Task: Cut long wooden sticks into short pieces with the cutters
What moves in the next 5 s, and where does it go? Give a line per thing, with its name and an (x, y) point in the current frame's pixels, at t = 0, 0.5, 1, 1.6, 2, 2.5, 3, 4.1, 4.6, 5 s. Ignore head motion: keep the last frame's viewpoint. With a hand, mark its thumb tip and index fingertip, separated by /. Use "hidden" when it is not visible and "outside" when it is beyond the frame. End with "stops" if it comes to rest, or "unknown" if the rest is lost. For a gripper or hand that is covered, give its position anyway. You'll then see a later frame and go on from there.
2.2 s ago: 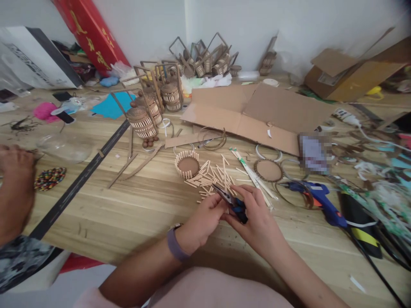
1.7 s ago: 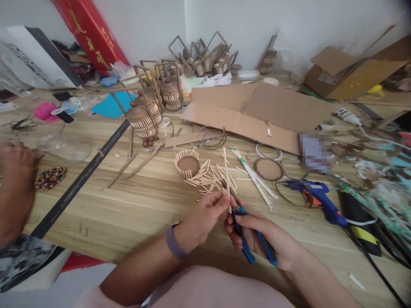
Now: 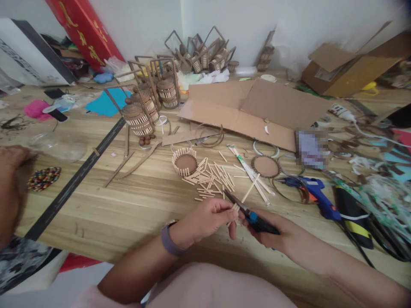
blue-handled cutting pliers: (252, 219) (251, 218) (251, 219) (260, 195) (238, 193) (259, 191) (239, 200) (233, 201) (273, 229) (256, 223)
long wooden stick: (245, 197) (247, 195) (247, 195) (238, 194) (235, 198) (232, 204) (228, 209) hidden (235, 200) (240, 206)
short wooden stick piece: (233, 209) (232, 207) (233, 208) (231, 203) (230, 200) (229, 196) (225, 199) hidden (228, 203) (232, 208)
left hand: (247, 210)/(245, 226) (241, 206)/(240, 220) (242, 206)/(240, 220) (227, 200)/(226, 212) (217, 202)/(220, 206) (231, 198)/(230, 211) (237, 199)/(230, 209) (239, 200)/(237, 206) (243, 206)/(240, 211) (248, 214)/(241, 223)
right hand: (257, 239)/(244, 232) (255, 237)/(236, 223) (250, 235)/(239, 226) (251, 198)/(248, 190) (235, 196)/(237, 192) (244, 196)/(247, 199) (237, 204)/(230, 197) (223, 211)/(227, 187) (272, 239)/(257, 223) (258, 237)/(243, 232)

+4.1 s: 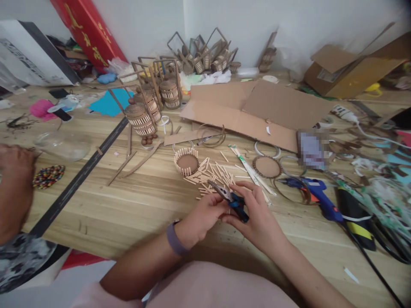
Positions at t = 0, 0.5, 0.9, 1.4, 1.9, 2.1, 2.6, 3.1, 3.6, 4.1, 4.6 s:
blue-handled cutting pliers: (234, 201) (274, 229) (257, 222) (255, 222) (253, 220) (255, 221) (254, 218) (250, 205) (236, 198) (278, 207) (245, 205)
long wooden stick: hidden (236, 200) (241, 205) (243, 207) (244, 204) (244, 205) (246, 201) hidden hidden hidden hidden
short wooden stick piece: hidden (229, 202) (233, 208) (234, 210) (233, 208) (234, 209) (233, 205) (233, 205) (233, 205) (232, 205) hidden
left hand: (241, 199)/(238, 206) (244, 205)/(241, 211) (249, 213)/(242, 222) (250, 214)/(243, 226) (249, 211)/(241, 224) (248, 208)/(242, 223) (242, 204)/(239, 218) (234, 210)/(237, 209) (224, 203)/(227, 207) (241, 203)/(235, 212) (251, 218)/(236, 221)
right hand: (224, 211)/(229, 187) (273, 238)/(258, 223) (259, 236)/(244, 231) (254, 240)/(239, 230) (251, 235)/(238, 225) (255, 239)/(238, 223) (250, 231)/(237, 215) (246, 207)/(243, 204) (241, 202)/(238, 202) (255, 212)/(259, 215) (238, 210)/(237, 198)

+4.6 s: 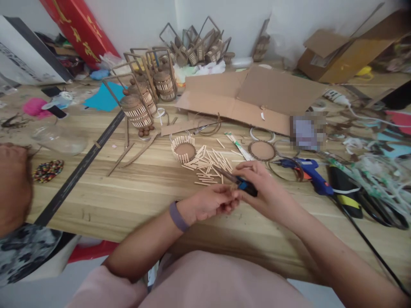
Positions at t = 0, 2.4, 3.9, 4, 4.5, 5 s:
blue-handled cutting pliers: (241, 183) (208, 170) (265, 173) (265, 166) (254, 167) (253, 176)
clear and green chopstick wrapper: (241, 150) (241, 150) (241, 150) (241, 150) (241, 150) (250, 149)
left hand: (246, 193)/(233, 199) (200, 154)/(203, 158) (209, 157)/(209, 158) (208, 157)/(208, 157) (226, 182)/(229, 184) (237, 182)/(232, 190)

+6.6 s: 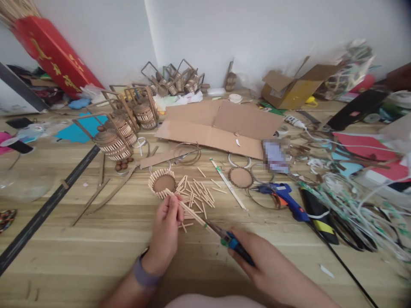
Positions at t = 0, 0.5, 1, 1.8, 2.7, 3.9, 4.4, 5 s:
blue-handled cutting pliers: (231, 242) (365, 188) (221, 227) (221, 212) (228, 200) (219, 222) (247, 248) (240, 246)
long wooden stick: (191, 211) (208, 223) (199, 215) (186, 202) (221, 196) (197, 186) (219, 206) (226, 209)
long wooden stick: (191, 215) (214, 236) (198, 220) (187, 212) hidden hidden (233, 231) (233, 231)
short wooden stick piece: hidden hidden hidden hidden hidden hidden (211, 229) (213, 237)
left hand: (174, 193)/(180, 200) (188, 197)/(191, 205) (189, 197)/(193, 202) (160, 185)/(166, 189) (217, 222)/(218, 235) (206, 210)/(208, 221) (220, 229)/(219, 241) (223, 239)/(224, 251)
right hand: (233, 248)/(230, 251) (341, 195)/(372, 209) (227, 234)/(220, 232) (226, 218)/(222, 216) (212, 203)/(217, 208) (209, 234)/(209, 220) (251, 270)/(242, 265) unknown

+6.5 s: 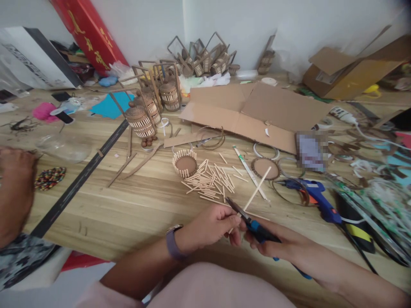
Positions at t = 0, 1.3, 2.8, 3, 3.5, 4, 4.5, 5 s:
blue-handled cutting pliers: (254, 227) (244, 197) (264, 182) (269, 134) (239, 176) (237, 202) (253, 196) (253, 197)
long wooden stick: (254, 195) (272, 182) (230, 169) (218, 170) (216, 170) (219, 174) (240, 188) (239, 189)
short wooden stick piece: (236, 220) hidden (224, 191) hidden hidden hidden (232, 208) (233, 208)
left hand: (249, 215)/(243, 232) (225, 202)/(224, 211) (229, 194)/(229, 205) (223, 188)/(222, 195) (224, 186)/(222, 194) (232, 194)/(230, 201) (242, 211)/(239, 222) (242, 212)/(240, 223)
right hand: (260, 248)/(236, 229) (241, 199)/(238, 195) (247, 184)/(243, 177) (246, 137)/(251, 134) (224, 183)/(230, 180) (227, 207)/(228, 198) (234, 200)/(242, 201) (231, 201)/(240, 202)

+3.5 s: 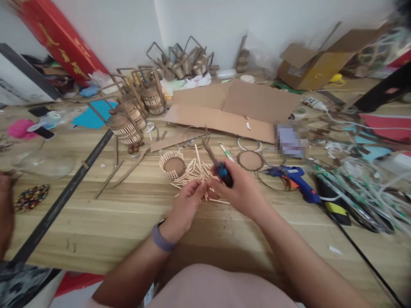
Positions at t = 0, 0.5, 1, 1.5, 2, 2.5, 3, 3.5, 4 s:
blue-handled cutting pliers: (222, 170) (224, 196) (237, 188) (237, 189) (256, 214) (244, 218) (241, 219) (240, 218) (242, 214)
long wooden stick: (200, 167) (205, 171) (225, 182) (224, 183) (222, 184) (235, 192) (235, 196) (235, 194) (240, 192)
short wooden stick piece: hidden hidden (220, 202) (220, 202) (219, 201) (225, 210) stops
left hand: (209, 182)/(209, 190) (216, 188)/(217, 195) (227, 204)/(228, 214) (228, 204)/(228, 215) (226, 201)/(227, 209) (236, 211)/(232, 228) (235, 213)/(231, 228) (233, 211)/(228, 228) (232, 210)/(231, 222)
right hand: (208, 179)/(213, 175) (215, 202)/(215, 193) (220, 194)/(228, 194) (217, 195)/(226, 195) (247, 225)/(243, 223) (248, 237)/(231, 232) (245, 236)/(230, 231) (239, 231)/(231, 232) (236, 226)/(231, 229)

